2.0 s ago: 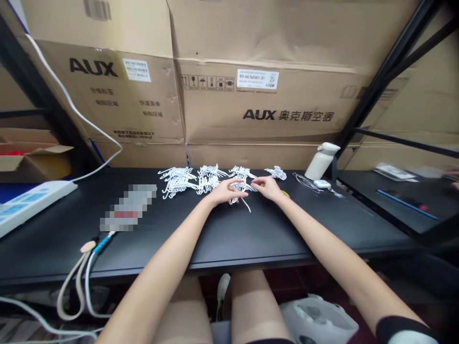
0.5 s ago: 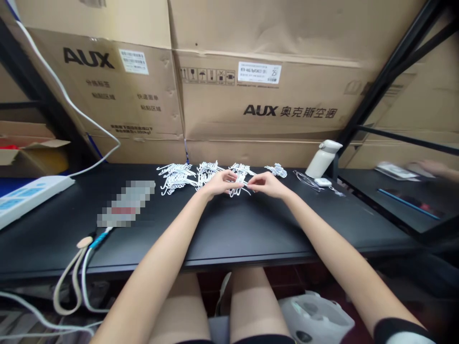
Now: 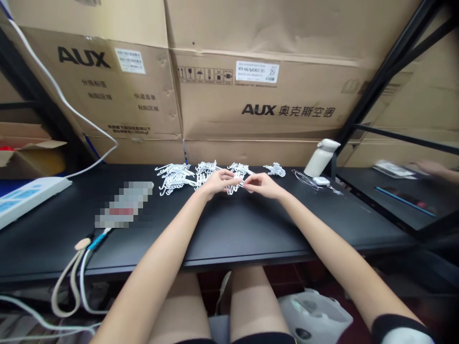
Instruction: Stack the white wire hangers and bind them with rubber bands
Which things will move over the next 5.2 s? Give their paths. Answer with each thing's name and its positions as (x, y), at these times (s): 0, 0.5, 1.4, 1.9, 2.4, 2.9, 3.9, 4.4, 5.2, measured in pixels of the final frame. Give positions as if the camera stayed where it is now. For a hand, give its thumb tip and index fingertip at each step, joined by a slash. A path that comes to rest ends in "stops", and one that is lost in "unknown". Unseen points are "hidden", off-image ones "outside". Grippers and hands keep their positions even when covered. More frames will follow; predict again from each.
white wire hanger: hidden hidden hidden hidden hidden (246, 183) (257, 176) (244, 176) (236, 181)
left hand: (243, 181)/(236, 179) (242, 174)/(234, 176) (243, 174)/(239, 172) (242, 173)/(243, 178) (236, 171)/(237, 177) (242, 178)/(242, 184) (243, 177)/(243, 183) (234, 168)/(235, 173) (235, 168)/(236, 167)
right hand: (243, 188)/(244, 189) (243, 183)/(242, 184) (243, 186)/(241, 186) (239, 191)/(238, 191) (249, 178)/(249, 181) (247, 186)/(246, 186) (264, 175)/(262, 175) (248, 174)/(250, 173) (240, 183)/(243, 182)

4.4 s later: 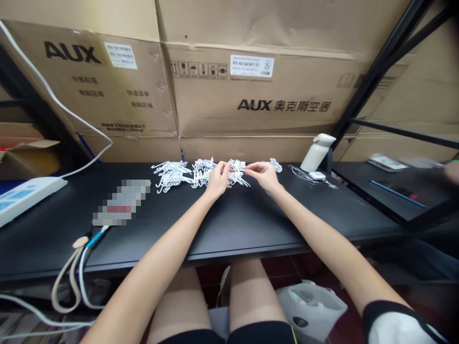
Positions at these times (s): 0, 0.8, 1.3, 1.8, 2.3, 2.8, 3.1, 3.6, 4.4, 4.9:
white wire hanger: (240, 172) (232, 177) (232, 178) hidden hidden hidden hidden hidden hidden hidden
white wire hanger: hidden hidden hidden hidden hidden hidden hidden (242, 179) (257, 165) (243, 168)
left hand: (230, 165)/(232, 170) (231, 165)/(232, 164) (232, 166)/(235, 168) (232, 168)/(236, 170) (236, 170)/(239, 173) (238, 171)/(240, 176) (229, 161)/(234, 169) (226, 165)/(230, 170) (237, 169)/(239, 175) (231, 163)/(232, 169)
right hand: (244, 170)/(246, 169) (236, 179)/(239, 178) (237, 180)/(239, 178) (235, 181)/(237, 180) (233, 182)/(235, 187) (233, 183)/(236, 191) (247, 167)/(247, 175) (244, 181)/(244, 183) (260, 170)/(261, 171) (247, 170)/(250, 172)

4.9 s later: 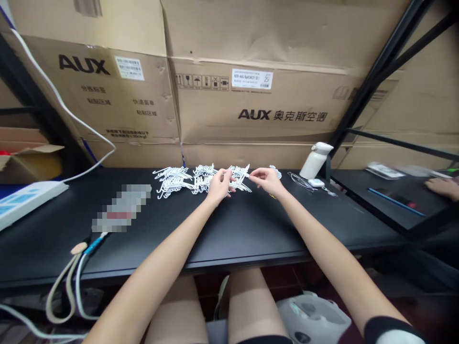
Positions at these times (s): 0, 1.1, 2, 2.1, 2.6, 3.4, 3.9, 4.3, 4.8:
stack of white wire hangers: (229, 182) (231, 186) (236, 190) stops
white wire hanger: (243, 175) (234, 186) hidden hidden hidden hidden hidden hidden hidden
left hand: (232, 170)/(233, 176) (232, 172)/(234, 173) (238, 178)/(239, 180) (239, 178)/(239, 178) (237, 175)/(239, 178) (239, 174)/(241, 181) stops
right hand: (248, 177)/(250, 178) (237, 189)/(239, 189) (235, 194)/(236, 197) (235, 194)/(236, 197) (234, 192)/(238, 197) (238, 185)/(239, 187) stops

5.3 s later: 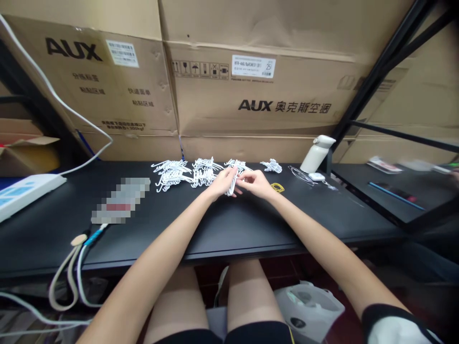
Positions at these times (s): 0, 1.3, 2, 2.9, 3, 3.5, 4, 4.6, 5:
left hand: (240, 167)/(240, 176) (241, 172)/(240, 178) (225, 199)/(229, 185) (229, 203)/(226, 193) (230, 204)/(227, 193) (238, 197)/(237, 193) (240, 182)/(235, 189) (242, 168)/(248, 185) (240, 167)/(243, 182)
right hand: (236, 182)/(237, 185) (237, 190)/(241, 190) (238, 191)/(240, 191) (235, 193)/(238, 193) (235, 192)/(238, 193) (238, 191)/(239, 191) (239, 182)/(240, 185) stops

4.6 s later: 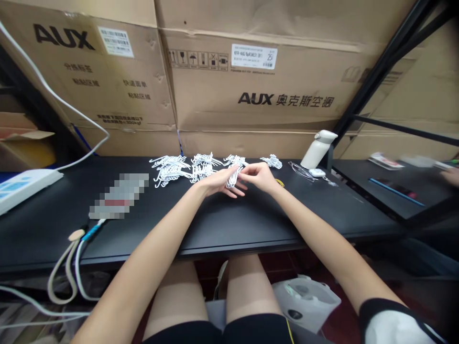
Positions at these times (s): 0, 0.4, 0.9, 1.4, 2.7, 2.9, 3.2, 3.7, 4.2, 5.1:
left hand: (241, 164)/(247, 181) (239, 163)/(242, 178) (241, 164)/(243, 174) (242, 164)/(244, 176) (242, 165)/(244, 175) (241, 166)/(242, 175) (240, 170)/(242, 181) stops
right hand: (238, 176)/(240, 178) (237, 175)/(238, 179) (238, 174)/(240, 177) (238, 177)/(242, 181) (237, 176)/(240, 177) (237, 176)/(239, 177) (236, 180)/(238, 182) (236, 179)/(237, 182) (234, 180)/(236, 186) (235, 182)/(237, 189)

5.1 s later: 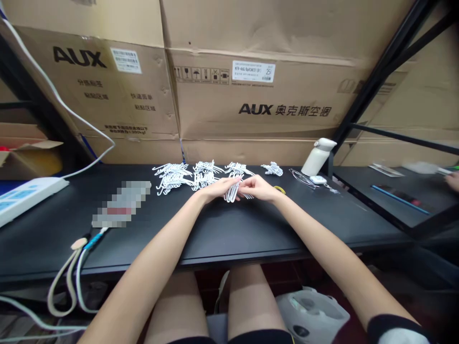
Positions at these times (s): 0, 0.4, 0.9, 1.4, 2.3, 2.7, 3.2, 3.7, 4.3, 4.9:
stack of white wire hangers: (232, 190) (232, 189) (233, 191) (233, 192) (223, 185) (224, 188) (226, 187) (228, 187) (230, 189) (232, 191)
white wire hanger: hidden hidden hidden hidden (242, 183) (255, 180) (240, 181) (236, 184) hidden hidden
left hand: (243, 178)/(245, 189) (246, 185)/(245, 189) (246, 181)/(246, 187) (249, 185)/(247, 190) (236, 174)/(232, 181) (237, 177)/(234, 183) (239, 178)/(235, 182) (240, 177)/(238, 180) (243, 180)/(242, 183) (246, 182)/(244, 185)
right hand: (237, 190)/(239, 197) (237, 190)/(236, 194) (237, 189)/(241, 195) (239, 192)/(240, 196) (246, 183)/(246, 186) (259, 183)/(260, 187) (245, 184)/(246, 187) (240, 187)/(241, 189) (238, 188)/(237, 190) (237, 194)/(239, 198)

